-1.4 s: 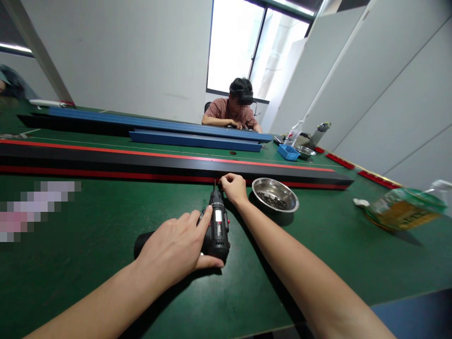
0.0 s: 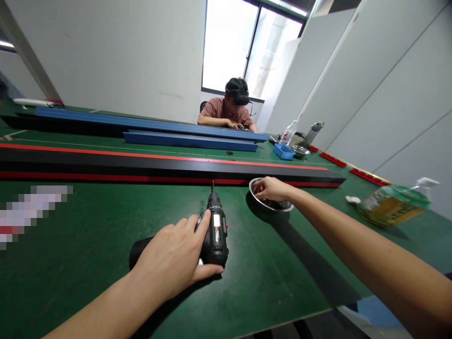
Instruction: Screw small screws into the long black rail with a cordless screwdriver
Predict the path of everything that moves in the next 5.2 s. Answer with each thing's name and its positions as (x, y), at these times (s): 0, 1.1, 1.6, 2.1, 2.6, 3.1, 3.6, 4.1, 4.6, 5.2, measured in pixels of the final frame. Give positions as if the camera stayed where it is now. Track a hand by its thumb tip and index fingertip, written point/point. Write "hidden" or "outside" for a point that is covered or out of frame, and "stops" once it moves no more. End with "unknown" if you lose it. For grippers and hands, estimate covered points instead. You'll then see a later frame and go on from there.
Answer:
small dark screw: hidden (251, 180) (214, 181) stops
right hand: (257, 198)/(256, 198) (251, 183)/(253, 186) (215, 181)/(216, 181) unknown

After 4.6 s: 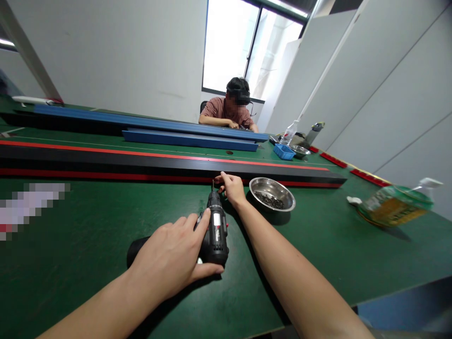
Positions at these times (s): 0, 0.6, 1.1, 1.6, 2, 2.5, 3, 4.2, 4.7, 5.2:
right hand: (220, 172)/(214, 180) (219, 174)/(214, 181) (218, 171)/(217, 184) (250, 169)/(259, 182) (268, 201)/(274, 198) (273, 207)/(271, 203) (264, 199)/(267, 196) (216, 177)/(213, 184) (213, 178)/(210, 186) (217, 174)/(210, 180)

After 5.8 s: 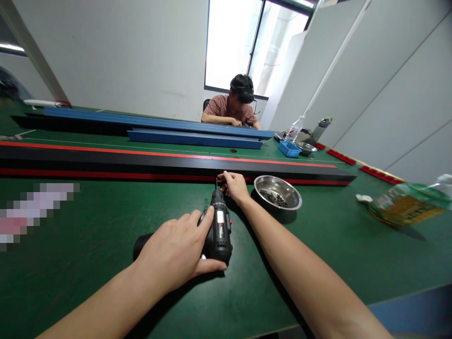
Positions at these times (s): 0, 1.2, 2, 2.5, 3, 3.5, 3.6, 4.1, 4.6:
right hand: (223, 172)/(217, 178) (220, 173)/(217, 181) (217, 177)/(216, 181) (224, 162)/(225, 166) (266, 171)/(269, 173) (265, 186)/(269, 188) (266, 188)/(271, 190) (274, 203)/(275, 203) (274, 194)/(275, 196)

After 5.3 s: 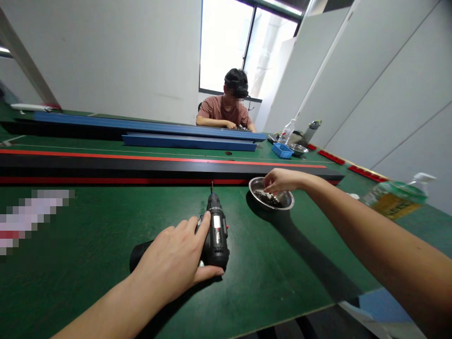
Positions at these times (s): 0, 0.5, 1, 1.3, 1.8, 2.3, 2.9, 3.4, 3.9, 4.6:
small dark screw: hidden (262, 188) (224, 173) (214, 179) (213, 184) (213, 183) (214, 180) (214, 180) (215, 181) hidden
right hand: (264, 194)/(266, 193) (261, 191)/(264, 190) (224, 173)/(226, 177) (214, 180)/(212, 180) (214, 183)/(211, 185) (215, 184)/(211, 186) (218, 177)/(213, 181) (219, 176)/(213, 182) (220, 176)/(214, 182) (255, 154)/(251, 164)

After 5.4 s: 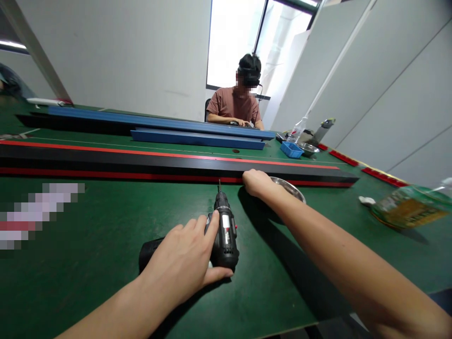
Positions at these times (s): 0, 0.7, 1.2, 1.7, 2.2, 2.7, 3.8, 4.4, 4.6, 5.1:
right hand: (246, 186)/(243, 186) (223, 179)/(220, 183) (223, 180)/(220, 183) (223, 179)/(219, 184) (225, 175)/(220, 183) (228, 172)/(221, 181) (224, 175)/(218, 181) stops

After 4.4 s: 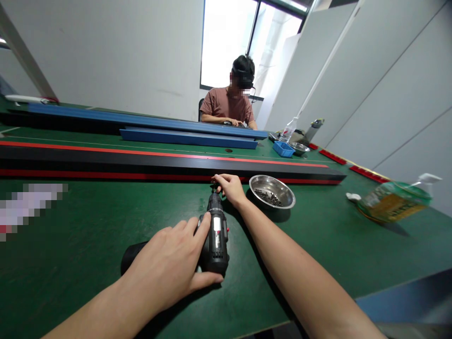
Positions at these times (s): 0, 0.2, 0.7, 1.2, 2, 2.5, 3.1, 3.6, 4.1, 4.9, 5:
black cordless screwdriver: (213, 241) (213, 241) (213, 241) (213, 241) (214, 237) (212, 231) (211, 234) (211, 233) (211, 234) (212, 236) (212, 238)
small dark screw: hidden hidden hidden hidden hidden hidden hidden hidden hidden (244, 174) (232, 173)
left hand: (217, 272)/(211, 218) (217, 272)/(211, 219) (217, 272)/(215, 222) (217, 273)/(218, 223) (219, 272)/(204, 238) (217, 263)/(204, 230) (216, 262)/(205, 232) (217, 261)/(205, 233) (216, 262)/(205, 233) (215, 264)/(205, 234) (215, 266)/(205, 236)
right hand: (215, 176)/(211, 180) (214, 176)/(211, 180) (214, 177)/(211, 181) (214, 177)/(211, 180) (218, 176)/(214, 179) (219, 177)/(215, 179) (232, 159)/(227, 164) (254, 174)/(258, 182) (258, 196)/(261, 193) (243, 174)/(245, 178) (232, 173)/(233, 178)

